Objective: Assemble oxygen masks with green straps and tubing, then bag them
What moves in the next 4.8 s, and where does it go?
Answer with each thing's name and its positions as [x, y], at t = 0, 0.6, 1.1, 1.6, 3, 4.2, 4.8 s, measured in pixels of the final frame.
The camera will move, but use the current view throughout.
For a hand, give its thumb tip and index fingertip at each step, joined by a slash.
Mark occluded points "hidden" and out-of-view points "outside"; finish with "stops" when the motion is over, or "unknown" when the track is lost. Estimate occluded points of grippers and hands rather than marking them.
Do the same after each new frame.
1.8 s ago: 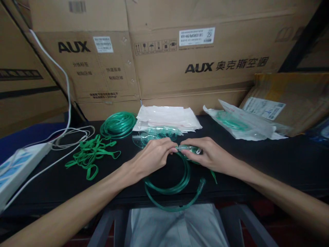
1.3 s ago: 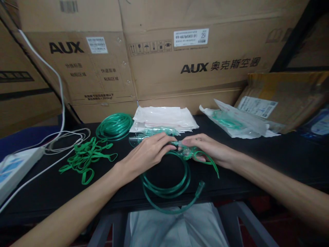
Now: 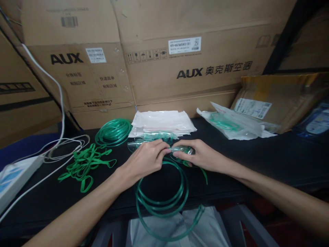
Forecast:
clear green oxygen mask with strap: [184, 152] [180, 148] [184, 147] [188, 134] [196, 145] [185, 161] [187, 161]
coiled green oxygen tubing: [162, 193] [161, 190] [164, 191] [163, 189] [166, 165] stops
small metal nose clip: hidden hidden hidden [202, 161] hidden [207, 164] [192, 163]
left hand: [168, 150]/[170, 151] [165, 146]/[167, 145] [177, 154]/[178, 144] [162, 237]/[167, 219] [181, 182]/[181, 181] [185, 174]/[190, 154] [183, 174]/[193, 153]
right hand: [173, 155]/[172, 152] [184, 149]/[175, 143] [183, 149]/[177, 145] [193, 129]/[188, 129] [192, 145]/[195, 141] [204, 158]/[204, 165] [197, 163]/[194, 166]

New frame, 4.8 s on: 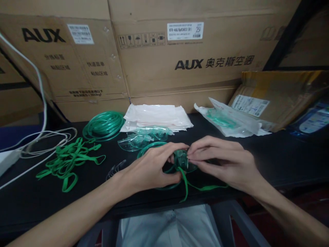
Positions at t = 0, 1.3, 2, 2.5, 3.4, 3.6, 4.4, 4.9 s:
small metal nose clip: [188, 162] [184, 164] [188, 169] [190, 169] [188, 166] [190, 166] [190, 163] [187, 158]
left hand: [177, 172]/[189, 150] [178, 174]/[188, 155] [180, 175]/[188, 155] [179, 175]/[188, 155] [181, 174]/[188, 156] [180, 173]/[187, 155] [175, 176]/[192, 154] [178, 162]/[183, 156]
right hand: [192, 162]/[190, 165] [200, 173]/[184, 174] [194, 170]/[189, 175] [199, 169]/[191, 173] [202, 173]/[191, 173] [202, 175]/[195, 177] [207, 167]/[192, 169] [199, 165]/[187, 159]

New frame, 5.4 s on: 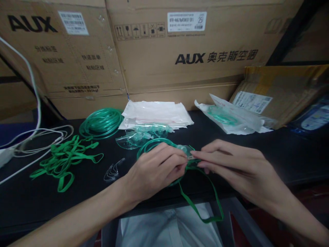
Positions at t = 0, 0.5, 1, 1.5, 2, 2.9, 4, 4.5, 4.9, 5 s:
clear green oxygen mask with strap: [187, 157] [188, 158] [189, 155] [190, 160] [189, 163] [190, 165] [181, 142] stops
coiled green oxygen tubing: [158, 156] [158, 156] [158, 156] [158, 156] [158, 156] [158, 156] [170, 161] [171, 165] stops
small metal nose clip: [191, 158] [191, 161] [190, 155] [194, 155] [189, 160] [189, 160] [191, 142] [189, 142] [190, 140] [189, 139]
left hand: [183, 162]/[188, 166] [183, 162]/[181, 169] [181, 160]/[182, 167] [181, 165]/[180, 169] [181, 161]/[178, 170] [184, 161]/[185, 163] [178, 155]/[184, 147] [177, 150]/[184, 150] stops
right hand: [203, 165]/[191, 159] [203, 173]/[196, 172] [199, 163]/[190, 158] [203, 166]/[193, 161] [197, 176]/[186, 169] [202, 175]/[185, 170] [186, 148]/[184, 138] [193, 142]/[184, 142] [187, 148]/[185, 144] [186, 148]/[187, 144]

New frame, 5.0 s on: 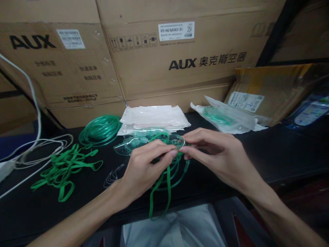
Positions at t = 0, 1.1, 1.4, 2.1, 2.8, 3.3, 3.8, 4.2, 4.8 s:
clear green oxygen mask with strap: [174, 144] [175, 145] [178, 147] [180, 147] [178, 152] [181, 154] stops
small metal nose clip: [183, 143] [181, 143] [183, 145] [184, 147] [183, 150] [184, 151] [186, 152] [185, 152] [184, 155]
left hand: [175, 153]/[179, 153] [172, 150]/[175, 155] [174, 152]/[179, 159] [176, 154]/[182, 159] [178, 153]/[176, 163] [177, 153]/[177, 166] [178, 158]/[185, 163] [180, 152]/[183, 157] [176, 161]/[187, 165]
right hand: [180, 151]/[181, 148] [180, 149]/[179, 147] [183, 149]/[183, 150] [185, 150]/[186, 159] [184, 154]/[182, 158] [185, 155]/[183, 161] [188, 156]/[188, 159] [189, 156]/[188, 162] [186, 157]/[188, 162]

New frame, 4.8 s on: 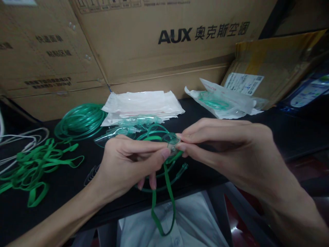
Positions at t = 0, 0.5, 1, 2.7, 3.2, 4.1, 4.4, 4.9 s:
clear green oxygen mask with strap: [173, 145] [173, 148] [168, 150] [171, 160] [173, 161] [176, 157] [176, 157] [173, 150]
coiled green oxygen tubing: [161, 164] [155, 158] [153, 156] [156, 153] [157, 153] [157, 152] [157, 153] [158, 161]
small metal nose clip: [175, 145] [179, 148] [176, 150] [171, 157] [173, 161] [175, 158] [175, 154] [175, 145]
left hand: [166, 152]/[178, 156] [166, 158]/[175, 156] [167, 163]/[178, 159] [150, 163]/[164, 155] [154, 165]/[163, 158] [162, 153]/[168, 155] [166, 155]/[168, 159] [168, 146]/[170, 148]
right hand: [178, 148]/[180, 154] [181, 147]/[178, 145] [181, 153]/[169, 148] [186, 171]/[174, 167] [187, 170]/[174, 167] [194, 171]/[179, 164] [191, 165]/[178, 159] [178, 162]/[180, 142]

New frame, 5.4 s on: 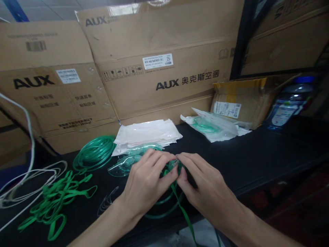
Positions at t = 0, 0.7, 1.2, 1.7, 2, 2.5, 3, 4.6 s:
clear green oxygen mask with strap: [173, 167] [175, 167] [177, 167] [188, 185] [193, 176] [183, 159] [192, 147] [188, 141]
coiled green oxygen tubing: [160, 188] [161, 191] [161, 192] [157, 187] [159, 190] [157, 177] [172, 175] [191, 173]
small metal nose clip: [176, 161] [177, 162] [178, 161] [193, 184] [199, 175] [187, 155] [197, 142] [190, 137]
left hand: [174, 164]/[177, 163] [176, 167]/[179, 160] [173, 165]/[178, 158] [167, 212]/[167, 176] [164, 221]/[164, 212] [180, 178]/[180, 183] [193, 185]/[197, 179] [169, 130]/[166, 127]
right hand: [184, 167]/[174, 162] [184, 167]/[178, 163] [182, 170]/[179, 159] [192, 189]/[193, 191] [198, 177]/[212, 203] [188, 160]/[187, 159] [197, 145]/[187, 149] [184, 149]/[186, 149]

